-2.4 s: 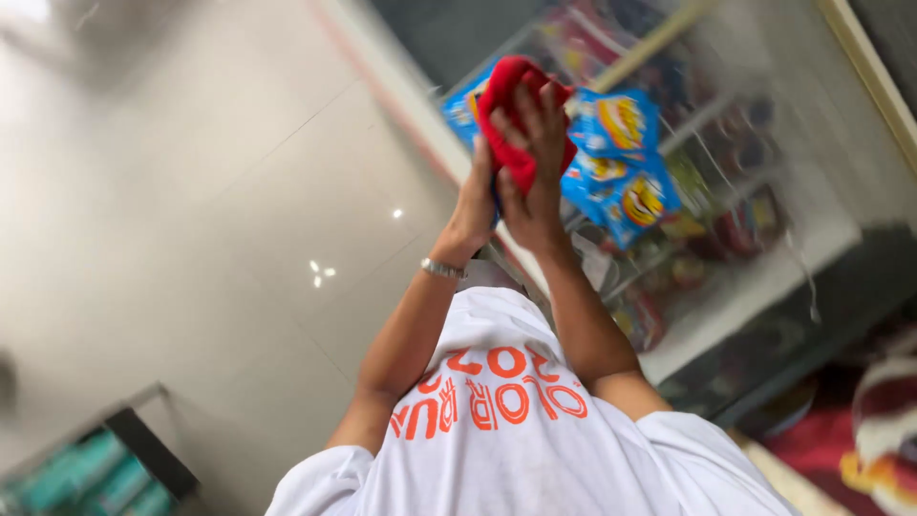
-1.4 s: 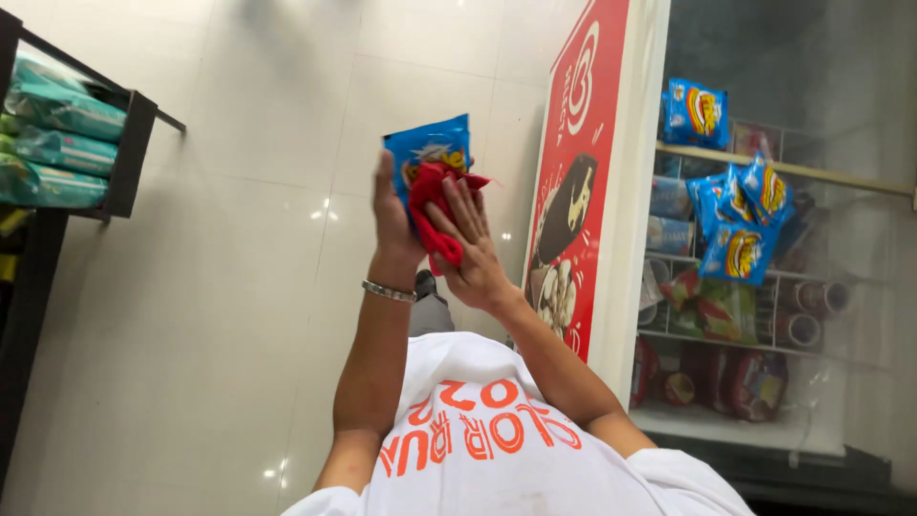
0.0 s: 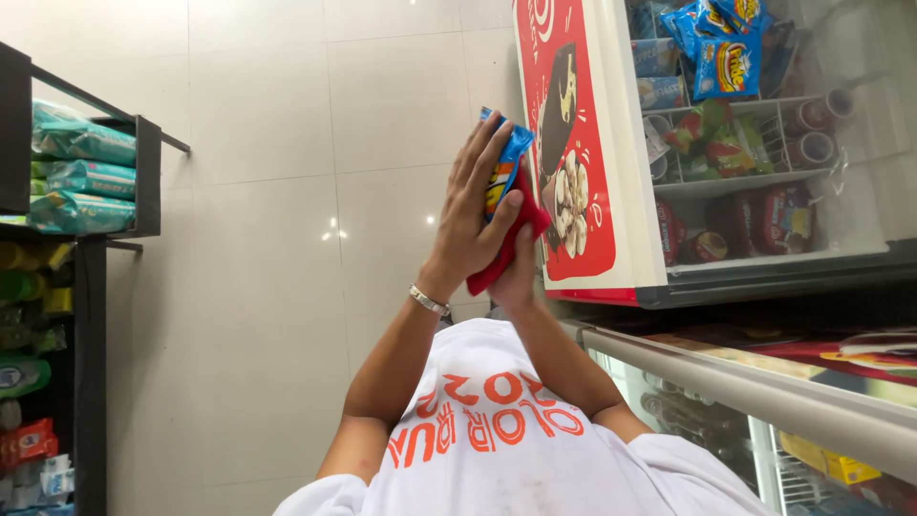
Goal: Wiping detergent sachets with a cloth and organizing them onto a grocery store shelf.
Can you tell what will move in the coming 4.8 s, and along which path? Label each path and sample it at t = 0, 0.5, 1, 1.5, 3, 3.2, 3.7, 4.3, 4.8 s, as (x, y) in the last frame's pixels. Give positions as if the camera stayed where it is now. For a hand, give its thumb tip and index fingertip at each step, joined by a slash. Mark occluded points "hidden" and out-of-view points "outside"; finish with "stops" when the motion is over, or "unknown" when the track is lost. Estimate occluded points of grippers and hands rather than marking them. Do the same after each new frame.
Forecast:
red cloth: (513, 236) (504, 205) (600, 149) (705, 130) (903, 267) (897, 276) (858, 221) (578, 161) (399, 240)
blue Pride detergent sachet: (502, 165) (480, 216) (564, 196) (672, 118) (757, 27) stops
blue Pride detergent sachet: (739, 10) (739, 10) (739, 10) (739, 10) outside outside outside (572, 190) (390, 301)
left hand: (513, 195)/(507, 132) (486, 220)/(478, 156) (584, 206)/(574, 146) (685, 116)/(691, 72) (851, 179)/(867, 130) (822, 183)/(826, 128) (851, 161)/(841, 124) (541, 188)/(573, 178) (414, 279)/(411, 236)
right hand: (534, 223)/(505, 190) (497, 222)/(487, 161) (596, 176)/(578, 150) (737, 135)/(697, 105) outside outside (911, 236)/(874, 208) (575, 200)/(557, 142) (412, 263)/(375, 229)

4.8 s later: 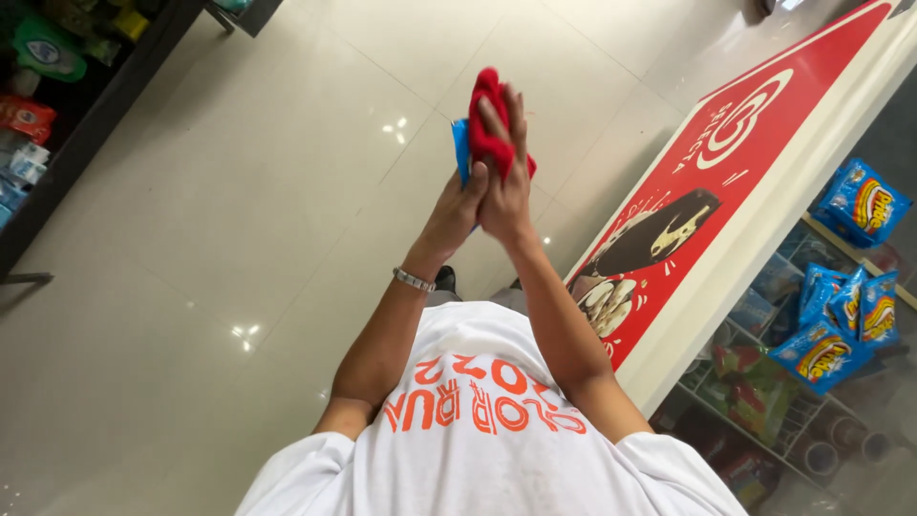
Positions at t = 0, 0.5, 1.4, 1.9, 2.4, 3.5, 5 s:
red cloth: (493, 126) (544, 171) (700, 162) (787, 230) (790, 386) outside (492, 185)
blue Pride detergent sachet: (463, 152) (485, 139) (658, 197) (652, 236) (815, 289) (805, 226) (805, 226)
blue Pride detergent sachet: (877, 310) (877, 310) (877, 310) (877, 310) (877, 310) (852, 403) (490, 112)
left hand: (478, 165)/(495, 138) (446, 130)/(478, 123) (693, 226)/(711, 164) (755, 232)/(781, 195) (867, 348)/outside (865, 409)/(880, 388) (450, 150)/(501, 143)
right hand: (486, 152)/(483, 102) (565, 146)/(536, 125) (674, 200)/(681, 173) (760, 247)/(799, 203) (821, 428)/(813, 399) outside (466, 210)/(474, 184)

